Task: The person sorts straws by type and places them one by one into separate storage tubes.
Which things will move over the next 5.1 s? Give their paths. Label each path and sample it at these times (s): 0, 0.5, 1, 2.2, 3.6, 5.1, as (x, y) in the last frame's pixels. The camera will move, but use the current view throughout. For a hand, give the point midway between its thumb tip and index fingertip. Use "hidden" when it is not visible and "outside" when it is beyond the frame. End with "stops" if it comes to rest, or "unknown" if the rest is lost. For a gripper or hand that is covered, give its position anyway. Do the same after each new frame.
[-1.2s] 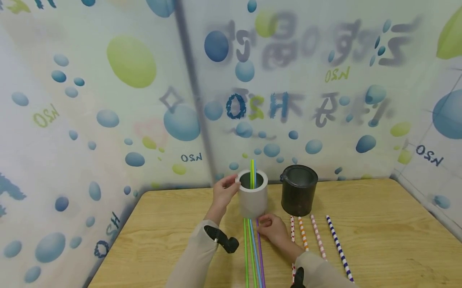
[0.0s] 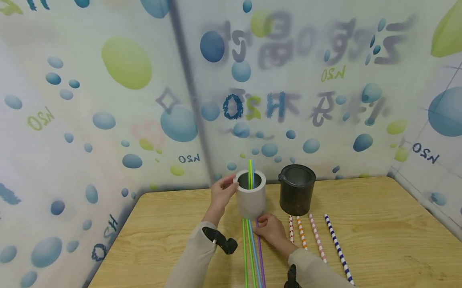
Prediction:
purple plastic straw: (261, 255) (263, 255) (264, 255) (267, 245) (272, 203) (258, 160)
right hand: (253, 226) (252, 226) (254, 226) (257, 213) (260, 168) (254, 134)

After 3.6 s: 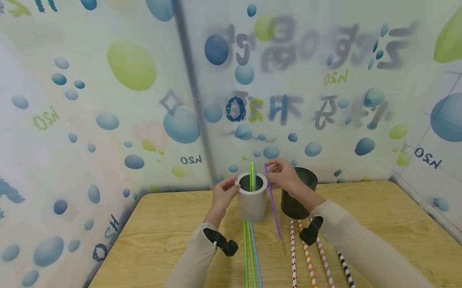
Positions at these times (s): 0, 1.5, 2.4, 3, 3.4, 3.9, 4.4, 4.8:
purple plastic straw: (274, 205) (260, 163) (260, 176) (257, 177) stops
right hand: (262, 170) (256, 136) (257, 166) (255, 169) (254, 169) (255, 171) (260, 186) (260, 203)

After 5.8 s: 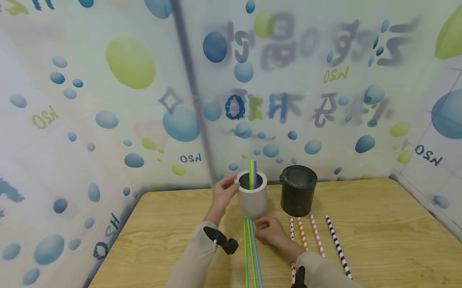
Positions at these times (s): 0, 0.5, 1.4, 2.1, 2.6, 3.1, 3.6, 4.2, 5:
blue plastic straw: (257, 255) (257, 255) (262, 255) (263, 256) (263, 256) (266, 254) (268, 250) (265, 227) (262, 179)
right hand: (252, 230) (249, 231) (249, 229) (249, 231) (249, 231) (250, 229) (254, 223) (256, 199) (258, 153)

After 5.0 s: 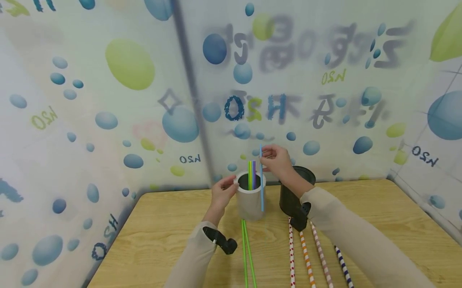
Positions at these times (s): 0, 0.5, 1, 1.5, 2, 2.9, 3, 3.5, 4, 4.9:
blue plastic straw: (261, 179) (260, 155) (261, 161) (262, 169) (259, 173) (255, 175) stops
right hand: (257, 154) (256, 134) (257, 139) (259, 155) (256, 166) (253, 171) (254, 171) (255, 177) (256, 195) (245, 226)

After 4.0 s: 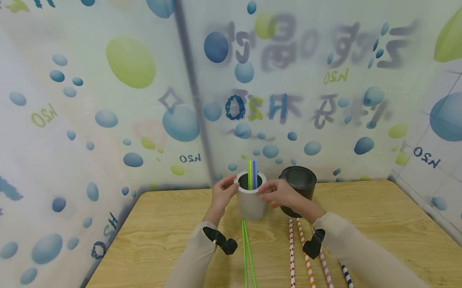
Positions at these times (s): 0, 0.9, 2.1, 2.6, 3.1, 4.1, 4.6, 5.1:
green plastic straw: (250, 256) (250, 256) (251, 256) (252, 255) (253, 255) (259, 252) (262, 242) (268, 226)
right hand: (257, 195) (245, 226) (242, 230) (243, 230) (244, 229) (248, 223) (252, 211) (258, 193)

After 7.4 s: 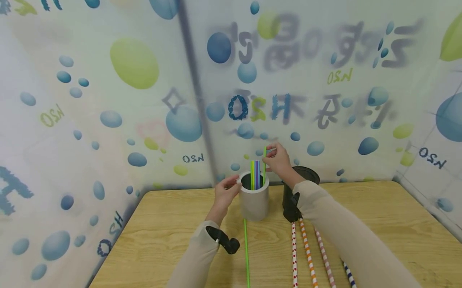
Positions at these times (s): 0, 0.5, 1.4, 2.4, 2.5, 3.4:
right hand: (261, 153) (259, 165) (258, 168) (258, 192) (256, 198) (243, 226)

